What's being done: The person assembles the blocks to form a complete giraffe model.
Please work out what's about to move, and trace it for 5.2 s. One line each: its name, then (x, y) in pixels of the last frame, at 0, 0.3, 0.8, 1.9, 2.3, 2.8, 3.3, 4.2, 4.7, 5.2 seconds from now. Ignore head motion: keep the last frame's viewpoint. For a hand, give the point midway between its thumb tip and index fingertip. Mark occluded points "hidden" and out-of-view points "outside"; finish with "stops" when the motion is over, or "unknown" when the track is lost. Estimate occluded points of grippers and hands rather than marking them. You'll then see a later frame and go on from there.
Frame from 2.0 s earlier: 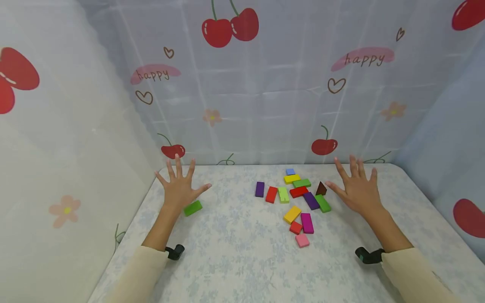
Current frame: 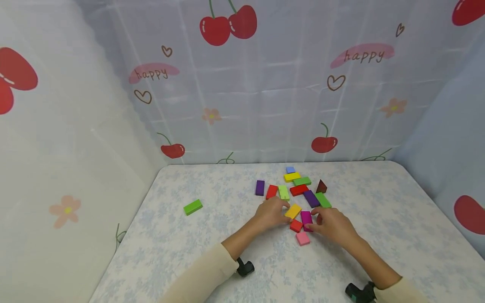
orange-yellow rectangular block: (293, 212) (291, 211) (279, 210) (245, 220) stops
magenta rectangular block: (307, 221) (307, 220) (307, 219) (310, 213) (292, 218) (261, 238) (256, 240) (247, 234) stops
left hand: (293, 215) (288, 214) (276, 214) (243, 220) stops
right hand: (310, 223) (311, 223) (309, 224) (314, 217) (296, 221) (265, 239) (265, 245) (253, 237) stops

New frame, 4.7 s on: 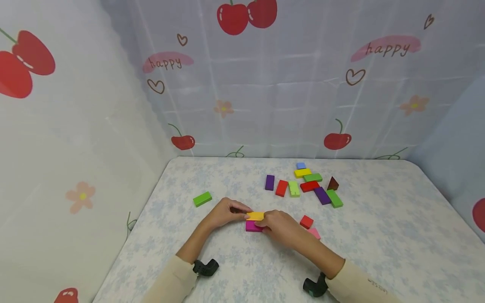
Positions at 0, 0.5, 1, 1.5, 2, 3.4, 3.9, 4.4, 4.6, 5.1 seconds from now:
light lime rectangular block: (294, 189) (294, 189) (294, 189) (294, 189) (294, 189) (286, 199) (279, 216) stops
right hand: (261, 229) (260, 230) (271, 218) (294, 195) (296, 190) (292, 202) (285, 218) (285, 219) stops

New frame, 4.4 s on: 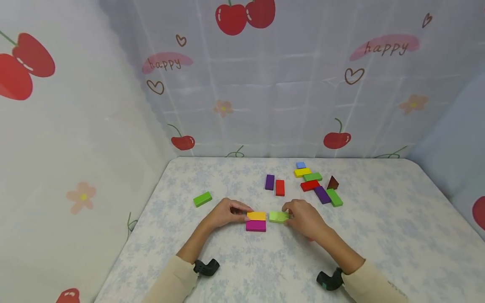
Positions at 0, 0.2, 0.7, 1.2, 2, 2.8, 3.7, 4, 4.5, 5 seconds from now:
green rectangular block: (334, 198) (334, 198) (334, 198) (334, 198) (334, 198) (335, 197) (334, 192) (323, 199) (298, 206) (280, 226)
right hand: (285, 219) (284, 219) (281, 219) (283, 215) (334, 196) (342, 203) (341, 197) (329, 202) (305, 211) (288, 230)

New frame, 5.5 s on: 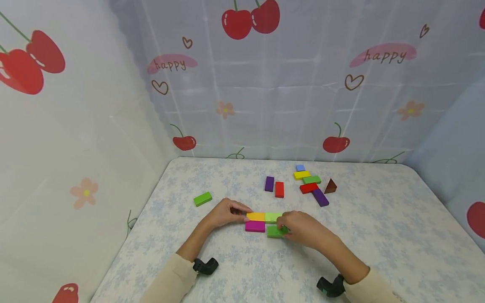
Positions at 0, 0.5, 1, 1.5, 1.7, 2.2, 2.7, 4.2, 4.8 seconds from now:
right hand: (284, 236) (284, 235) (282, 233) (282, 232) (282, 231) (294, 216) (314, 200) (320, 202) (318, 201)

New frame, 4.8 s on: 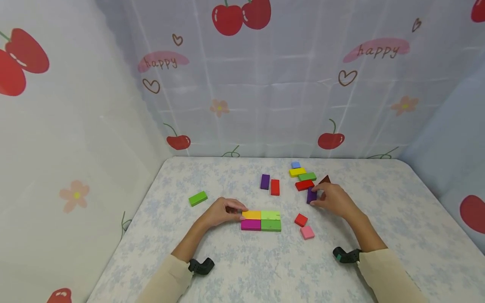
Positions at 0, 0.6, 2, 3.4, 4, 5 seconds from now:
dark purple rectangular block: (311, 195) (300, 194) (260, 235) (249, 244) (245, 239) (245, 239)
right hand: (314, 198) (302, 198) (261, 241) (254, 252) (249, 248) (269, 231)

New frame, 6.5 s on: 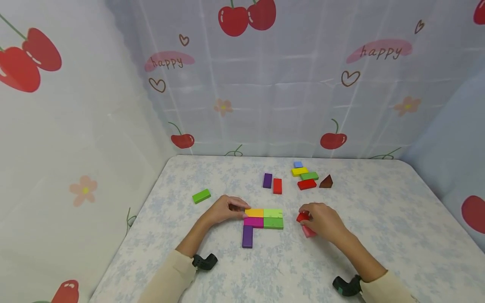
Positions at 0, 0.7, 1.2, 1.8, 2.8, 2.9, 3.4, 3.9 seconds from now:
small red square block: (302, 216) (285, 225) (265, 254) (264, 256) (248, 254) stops
right hand: (302, 220) (285, 228) (264, 257) (268, 262) (255, 265) (254, 264) (253, 263) (250, 254)

